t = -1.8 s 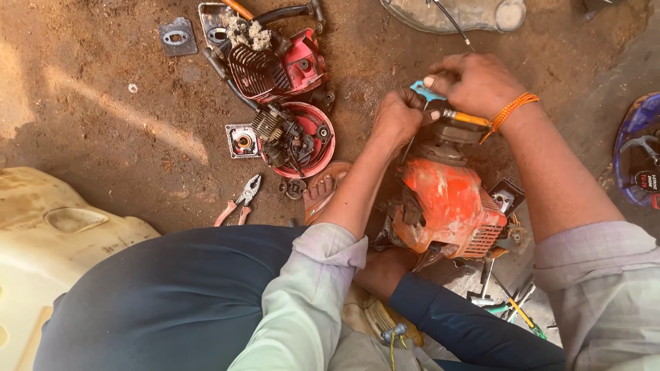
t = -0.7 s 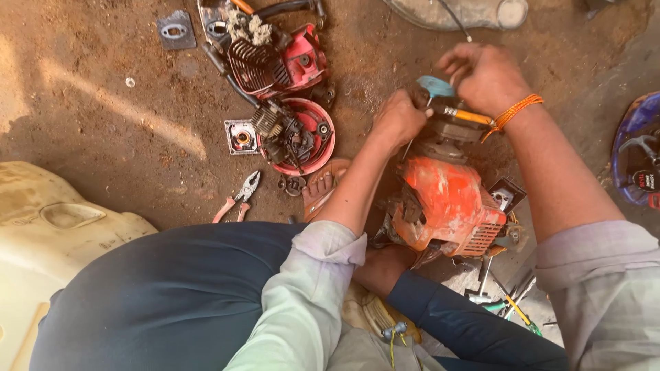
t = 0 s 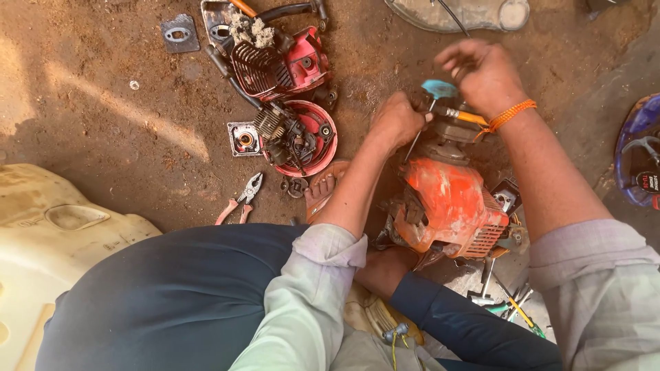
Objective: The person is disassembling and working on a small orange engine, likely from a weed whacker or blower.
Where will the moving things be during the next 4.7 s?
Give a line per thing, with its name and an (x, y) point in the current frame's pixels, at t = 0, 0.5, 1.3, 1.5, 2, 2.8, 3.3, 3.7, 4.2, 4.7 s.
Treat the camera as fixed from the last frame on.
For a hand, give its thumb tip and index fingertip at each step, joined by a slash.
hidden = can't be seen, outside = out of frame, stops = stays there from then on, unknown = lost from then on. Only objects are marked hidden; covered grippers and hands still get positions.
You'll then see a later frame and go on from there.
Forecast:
blue T-handle hex key: (433, 103) (433, 105) (432, 99) (432, 99) (432, 98) (439, 100) (439, 96) (446, 93) (470, 94) (566, 249)
left hand: (434, 119)/(425, 121) (434, 112)/(425, 113) (437, 108)/(431, 103) (443, 110)/(422, 109) (441, 109)/(426, 108) (448, 113)/(428, 113) (442, 107)/(436, 104) (456, 110)/(434, 106) (421, 100)/(415, 95) (398, 144)/(392, 135)
right hand: (455, 73)/(439, 66) (459, 92)/(441, 79) (452, 70)/(441, 66) (436, 73)/(450, 67) (448, 56)/(457, 51) (438, 77)/(453, 69) (456, 58)/(451, 52) (444, 70)/(449, 66) (475, 84)/(478, 68) (575, 256)/(590, 258)

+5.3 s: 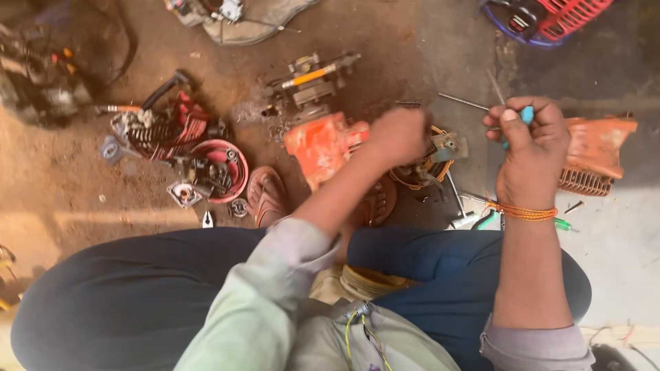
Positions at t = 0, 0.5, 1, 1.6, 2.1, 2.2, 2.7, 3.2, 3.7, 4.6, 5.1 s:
blue T-handle hex key: (513, 115) (533, 120) (444, 163) hidden hidden hidden (393, 231) stops
scuffed orange engine cover: (325, 149) (325, 149) (348, 152) (346, 143) (345, 145) (349, 150) (365, 128) stops
small engine with pump: (315, 101) (315, 101) (328, 109) (329, 106) (329, 106) (329, 106) (351, 141) (354, 135) (350, 132) (345, 129) (345, 128)
left hand: (423, 136)/(423, 132) (394, 137)/(393, 115) (356, 190)/(372, 127) (332, 179)/(304, 183) (335, 194)/(321, 184) (338, 195)/(324, 187) (340, 162)/(335, 177) (340, 172)/(338, 179) (329, 168)/(339, 176) (328, 178)/(336, 177) (325, 175)/(339, 172)
right hand: (505, 114)/(514, 108) (535, 113)/(541, 107) (438, 170)/(436, 168) (387, 223)/(398, 215) (361, 186)/(365, 173) (363, 187)/(369, 170) (382, 163)/(381, 149) (406, 157)/(390, 144) (384, 168)/(385, 161) (404, 151)/(390, 147) (421, 149)/(392, 140)

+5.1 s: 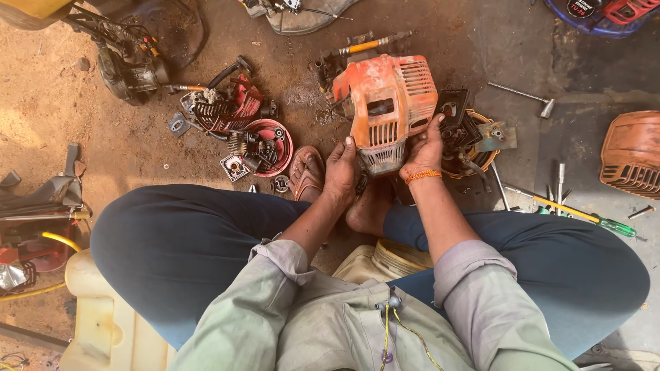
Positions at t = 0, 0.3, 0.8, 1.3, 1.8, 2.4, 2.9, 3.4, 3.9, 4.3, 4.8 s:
scuffed orange engine cover: (388, 98) (391, 95) (383, 107) (374, 107) (400, 88) (490, 121) (517, 87) outside (470, 8) (466, 20) (466, 20)
small engine with pump: (375, 113) (377, 112) (382, 121) (387, 120) (383, 112) (383, 112) (383, 112) (372, 112) (366, 108) (337, 70) (355, 94)
left hand: (349, 140)/(362, 140) (352, 135)/(360, 141) (340, 130)/(346, 144) (332, 122)/(347, 137) (368, 130)/(354, 134) (446, 150)/(441, 142) (459, 139)/(457, 131) (325, 79)/(317, 61) (318, 77)/(311, 66) (305, 1)/outside (199, 81)/(196, 62)
right hand: (443, 115)/(417, 112) (441, 116)/(422, 126) (435, 94)/(415, 101) (402, 86)/(395, 86) (418, 93)/(413, 69) (503, 148)/(521, 122) (516, 133)/(548, 97) (467, 11)/outside (471, 40)/outside (396, 196)/(401, 175) (376, 145)/(402, 135)

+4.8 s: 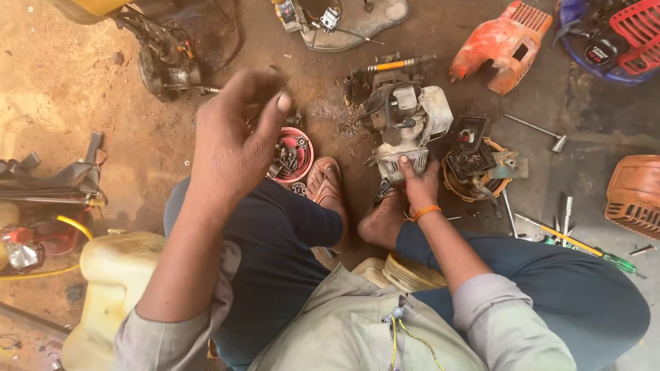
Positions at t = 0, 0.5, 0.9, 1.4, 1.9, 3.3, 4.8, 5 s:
small engine with pump: (402, 115) (386, 139) (391, 106) (378, 111) (368, 114) (361, 115) (384, 109) (384, 109)
left hand: (284, 97)/(279, 79) (279, 101)/(277, 99) (312, 93)/(302, 84) (365, 94)/(354, 94) (352, 94)/(343, 94) (335, 100)/(328, 95) (281, 99)/(285, 102) (285, 110)/(288, 114)
right hand: (400, 161)/(424, 153) (407, 164)/(420, 157) (420, 157)/(421, 152) (421, 188)/(423, 180) (429, 196)/(435, 182) (418, 188)/(423, 169) (389, 192)/(389, 171) (384, 195)/(392, 169)

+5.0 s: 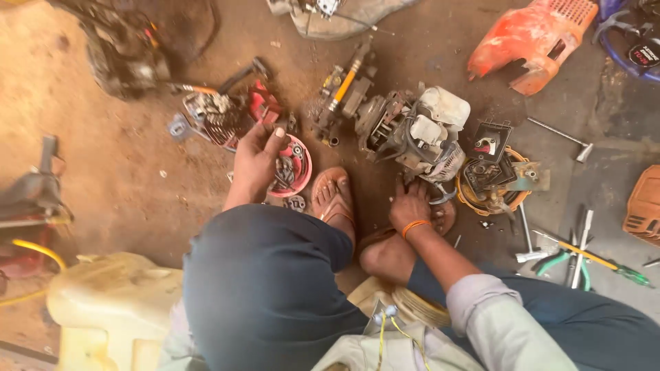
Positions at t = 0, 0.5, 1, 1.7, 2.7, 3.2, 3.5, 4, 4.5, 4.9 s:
small engine with pump: (397, 122) (397, 122) (397, 122) (391, 131) (371, 155) (374, 162) (369, 161) (365, 164) (363, 171) (362, 169)
steel T-shaped socket wrench: (528, 235) (528, 235) (528, 235) (485, 228) (418, 116) (405, 114) (403, 118) (402, 130) (400, 144) (395, 138)
left hand: (281, 129)/(284, 131) (300, 125)/(298, 126) (314, 114)/(307, 117) (368, 48)/(355, 51) (375, 90)/(353, 75) (372, 80)/(356, 78) (357, 83)/(351, 70) (353, 93)/(349, 85) stops
right hand: (391, 200)/(399, 171) (401, 207)/(399, 192) (401, 231)/(400, 223) (471, 218)/(476, 218) (394, 103)/(395, 95) (389, 99)/(388, 93) (380, 101)/(375, 97) (385, 97)/(384, 96) (371, 139)/(371, 128) (374, 130)/(369, 119)

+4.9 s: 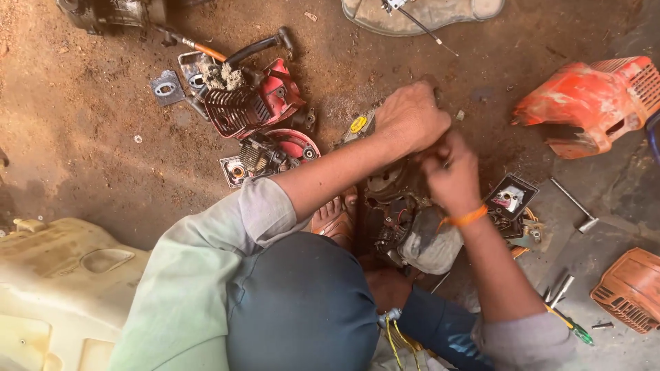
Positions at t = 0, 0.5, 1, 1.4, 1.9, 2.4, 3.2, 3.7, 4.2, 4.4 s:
small engine with pump: (408, 198) (412, 199) (413, 203) (417, 202) (412, 197) (414, 199) (413, 197) (402, 203) (410, 173) (404, 179)
steel T-shaped socket wrench: (433, 160) (465, 126) (465, 121) (465, 118) (434, 165) (461, 144) hidden hidden hidden hidden
left hand: (434, 116)/(429, 103) (445, 113)/(433, 107) (442, 113)/(427, 90) (447, 110)/(433, 88) (450, 110)/(441, 89) (453, 105)/(440, 92) (455, 108)/(437, 95) (422, 114)/(432, 104) (432, 106)/(421, 92) (429, 108)/(419, 89)
right hand: (433, 158)/(432, 144) (462, 120)/(467, 120) (444, 141)/(448, 137) (458, 119)/(460, 106) (437, 170)/(438, 161) (466, 134)/(470, 132) (445, 145)/(465, 132) (407, 154)/(403, 140) (399, 152)/(396, 147) (396, 151)/(394, 142)

